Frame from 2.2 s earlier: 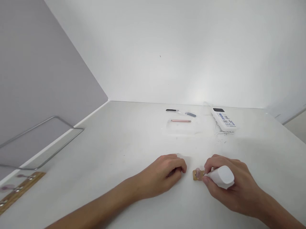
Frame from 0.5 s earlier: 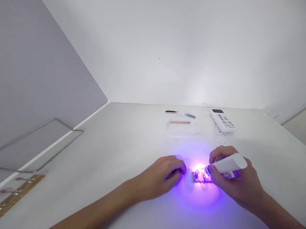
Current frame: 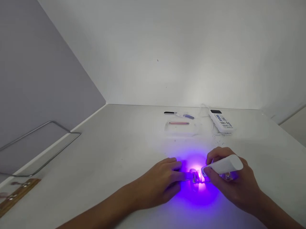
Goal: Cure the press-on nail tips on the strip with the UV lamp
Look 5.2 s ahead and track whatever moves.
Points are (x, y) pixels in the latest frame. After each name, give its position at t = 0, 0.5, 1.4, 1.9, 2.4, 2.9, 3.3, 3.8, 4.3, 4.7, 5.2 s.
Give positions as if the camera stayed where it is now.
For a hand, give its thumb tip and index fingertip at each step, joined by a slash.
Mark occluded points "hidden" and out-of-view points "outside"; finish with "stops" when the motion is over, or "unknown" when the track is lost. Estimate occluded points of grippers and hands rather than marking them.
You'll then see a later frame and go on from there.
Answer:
white handheld UV lamp: (223, 166) (224, 167) (223, 170) (223, 169) (224, 170) (224, 170) (224, 170) (222, 172) (219, 174) (219, 174) (221, 173)
left hand: (179, 181)/(193, 186) (179, 181)/(194, 182) (179, 180)/(189, 181) (179, 180)/(190, 181) (179, 180)/(187, 184) (179, 179)/(188, 181) (179, 179)/(187, 183) (181, 178)/(192, 179) (182, 178)/(196, 178) stops
right hand: (207, 166)/(210, 167) (207, 167)/(210, 168) (208, 168)/(210, 171) (209, 167)/(211, 170) (208, 168)/(210, 171) (208, 168)/(211, 172) (209, 169)/(210, 171) (206, 169)/(208, 173) (205, 172)/(206, 174) stops

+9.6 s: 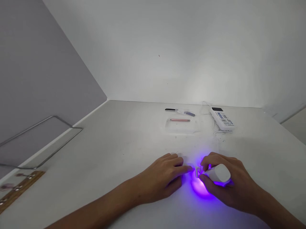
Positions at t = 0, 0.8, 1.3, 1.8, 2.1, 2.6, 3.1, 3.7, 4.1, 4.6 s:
white handheld UV lamp: (217, 173) (217, 173) (217, 174) (217, 174) (217, 175) (218, 175) (218, 175) (218, 174) (219, 172) (223, 167)
right hand: (204, 171)/(204, 173) (204, 170)/(205, 174) (204, 171)/(205, 174) (204, 172)/(205, 175) (203, 171)/(204, 175) (205, 172)/(205, 175) (204, 171)/(205, 176) (204, 170)/(205, 175) (204, 169)/(204, 171) (207, 164)/(208, 165)

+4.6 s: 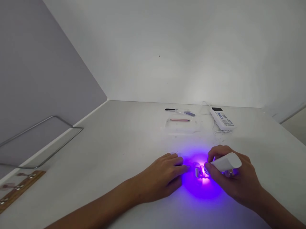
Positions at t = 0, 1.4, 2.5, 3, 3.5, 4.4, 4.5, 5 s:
white handheld UV lamp: (224, 164) (223, 164) (223, 165) (222, 166) (218, 168) stops
right hand: (209, 161)/(210, 162) (207, 164)/(208, 160) (207, 163)/(208, 163) (205, 166)/(207, 166) (205, 170)/(205, 172) stops

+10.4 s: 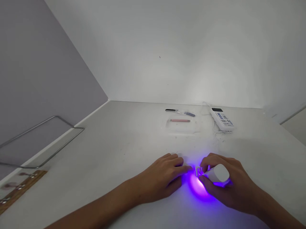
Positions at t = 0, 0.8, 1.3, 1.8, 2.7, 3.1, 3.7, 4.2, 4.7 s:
white handheld UV lamp: (217, 174) (217, 173) (217, 173) (218, 173) (223, 169) (223, 167) (227, 158) (221, 163) (221, 166)
left hand: (183, 175)/(195, 174) (182, 174)/(194, 174) (182, 175)/(195, 174) (182, 175)/(194, 174) (177, 176)/(190, 177) (176, 176)/(192, 175) (178, 175)/(196, 171) (175, 177)/(193, 175) (176, 177)/(189, 178)
right hand: (204, 172)/(204, 176) (204, 172)/(204, 174) (204, 172)/(204, 174) (204, 171)/(204, 172) (206, 167)/(208, 167) (206, 165)/(207, 165) (216, 150)/(217, 151) (204, 163)/(208, 162) (201, 168)/(209, 168)

